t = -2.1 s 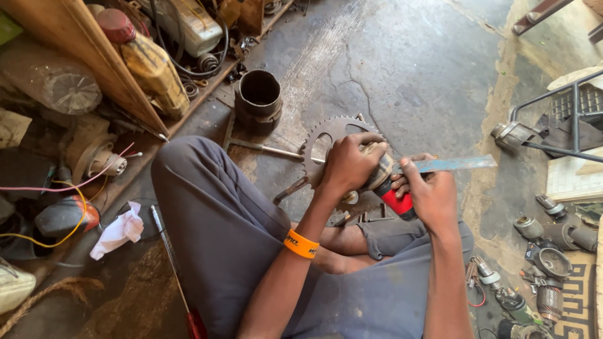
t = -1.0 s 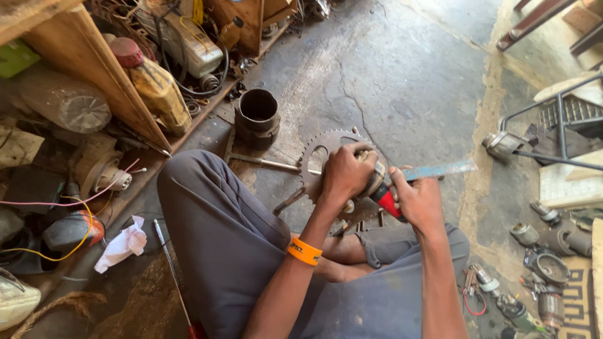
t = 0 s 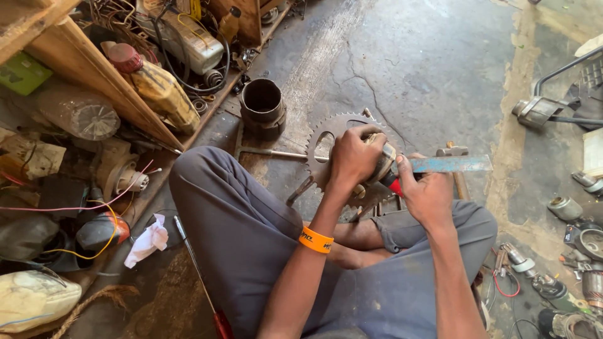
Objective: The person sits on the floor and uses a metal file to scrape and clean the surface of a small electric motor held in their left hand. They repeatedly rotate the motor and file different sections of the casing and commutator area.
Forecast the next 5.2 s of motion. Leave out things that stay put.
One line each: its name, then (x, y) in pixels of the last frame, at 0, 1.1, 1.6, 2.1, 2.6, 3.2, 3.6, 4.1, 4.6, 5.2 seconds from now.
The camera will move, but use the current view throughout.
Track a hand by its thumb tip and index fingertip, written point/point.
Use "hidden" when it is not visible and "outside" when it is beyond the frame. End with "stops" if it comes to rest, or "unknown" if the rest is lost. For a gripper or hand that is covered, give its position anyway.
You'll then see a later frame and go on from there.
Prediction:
flat blue metal file blade: (443, 165) (442, 173) (440, 176) (436, 178) (441, 176) (448, 226) (443, 205) (445, 170) (442, 152) (437, 156)
left hand: (382, 134)/(381, 132) (385, 137)/(383, 133) (386, 138)/(381, 133) (383, 138)/(382, 134) (385, 138)/(381, 132) (390, 137)/(388, 132) (388, 155)/(387, 140) (384, 139)/(381, 136) (379, 134)/(379, 132) (379, 132)/(379, 133)
right hand: (399, 156)/(405, 170) (398, 164)/(392, 190) (400, 164)/(394, 179) (394, 166)/(387, 184) (399, 163)/(389, 180) (401, 207)/(395, 200) (412, 182)/(409, 169) (412, 163)/(412, 163) (406, 154)/(406, 157) (401, 160)/(400, 163)

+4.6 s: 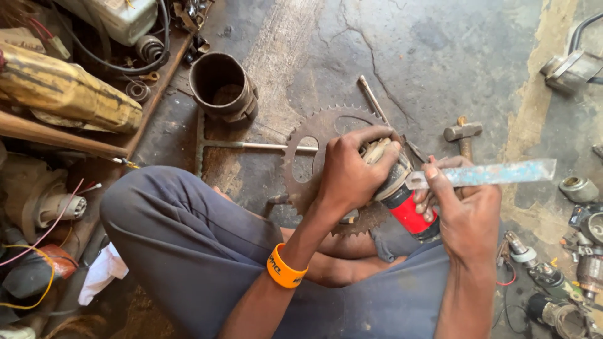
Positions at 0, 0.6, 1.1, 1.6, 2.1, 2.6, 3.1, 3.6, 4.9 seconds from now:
small electric motor with red band: (400, 193) (395, 189) (393, 185) (393, 186) (391, 190) (390, 185) stops
flat blue metal file blade: (481, 175) (472, 180) (454, 191) (469, 196) (473, 189) (463, 194) (454, 195) (464, 197) (464, 201)
right hand: (428, 168)/(426, 171) (419, 177)/(417, 179) (408, 189)/(409, 187) (415, 185)/(417, 183) (417, 182)/(419, 181) (412, 185)/(415, 184) (405, 187)/(408, 188) (409, 185)/(411, 185) (411, 184)/(414, 183)

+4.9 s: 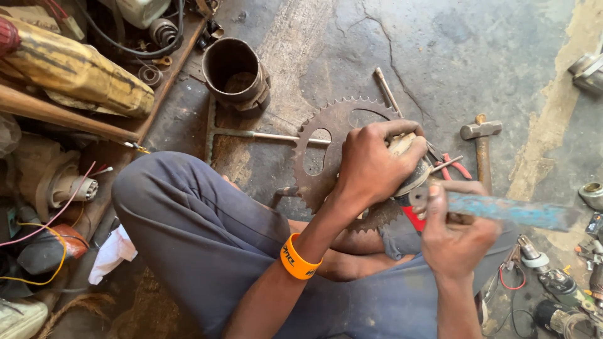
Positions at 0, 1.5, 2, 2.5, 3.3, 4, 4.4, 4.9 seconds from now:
small electric motor with red band: (413, 185) (421, 182) (439, 164) (444, 146) (427, 188) (418, 185) (416, 195) (418, 191)
flat blue metal file blade: (492, 208) (547, 249) (489, 230) (503, 218) (485, 232) (494, 235) (486, 227) (529, 223)
left hand: (422, 138)/(418, 128) (420, 135)/(419, 126) (433, 125)/(428, 114) (440, 129)/(434, 115) (429, 150)/(411, 126) (377, 261)/(352, 219) (417, 161)/(416, 143) (405, 158)/(406, 147)
right hand: (435, 185)/(438, 184) (518, 236)/(504, 236) (481, 233)/(503, 221) (486, 210)/(499, 218) (475, 223)/(464, 193) (476, 210)/(443, 189) (470, 210)/(435, 198) (461, 208)/(465, 195)

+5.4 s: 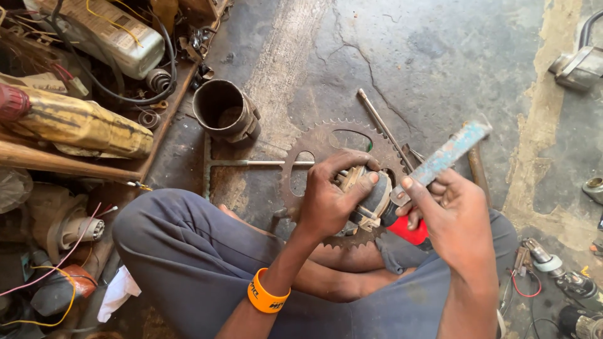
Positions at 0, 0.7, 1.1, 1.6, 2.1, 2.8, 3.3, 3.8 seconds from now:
small electric motor with red band: (386, 207) (383, 204) (381, 199) (382, 198) (382, 198) (379, 198) (378, 199) (377, 194)
flat blue metal file blade: (441, 161) (441, 152) (439, 157) (445, 150) (441, 151) (434, 160) (438, 154) (424, 170)
right hand: (407, 185)/(407, 186) (403, 178)/(400, 187) (399, 183)/(396, 191) (403, 177)/(400, 187) (401, 185)/(402, 199) (395, 192)/(395, 198) (394, 189)/(394, 197) (389, 202)/(391, 207)

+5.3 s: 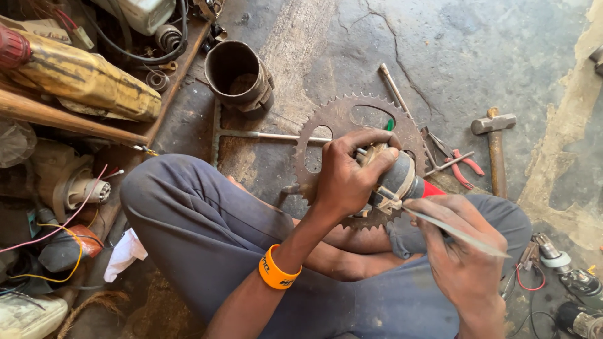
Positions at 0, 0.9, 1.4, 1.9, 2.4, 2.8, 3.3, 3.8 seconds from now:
small electric motor with red band: (405, 183) (406, 184) (418, 182) (420, 169) (412, 180) (409, 176) (402, 176) (412, 189)
flat blue metal file blade: (456, 233) (457, 192) (534, 191) (485, 213) (462, 249) (440, 244) (444, 243) (483, 273)
left hand: (392, 152)/(393, 142) (391, 149)/(392, 144) (389, 152)/(392, 143) (399, 156)/(395, 146) (383, 153)/(386, 142) (382, 153)/(384, 139) (379, 148)/(380, 139) (391, 153)/(393, 145)
right hand: (420, 214)/(413, 198) (435, 197)/(434, 183) (500, 180)/(489, 183) (470, 185)/(466, 174) (446, 242)/(447, 215) (413, 220)/(422, 200) (409, 215)/(416, 197) (465, 264)/(468, 241)

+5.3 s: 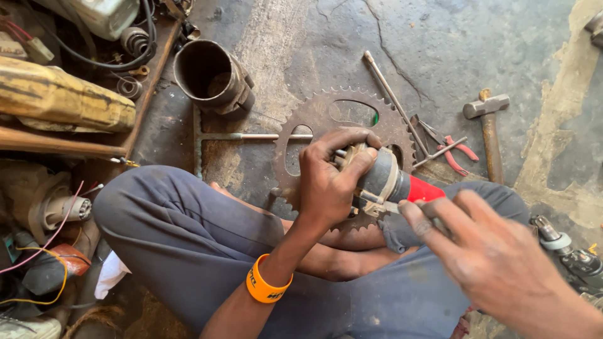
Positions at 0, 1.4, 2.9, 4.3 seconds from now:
flat blue metal file blade: (435, 221) (500, 188) (446, 252) (470, 224)
right hand: (447, 251)/(411, 203) (470, 194)/(456, 155) (406, 211)/(407, 193) (402, 210)/(410, 194)

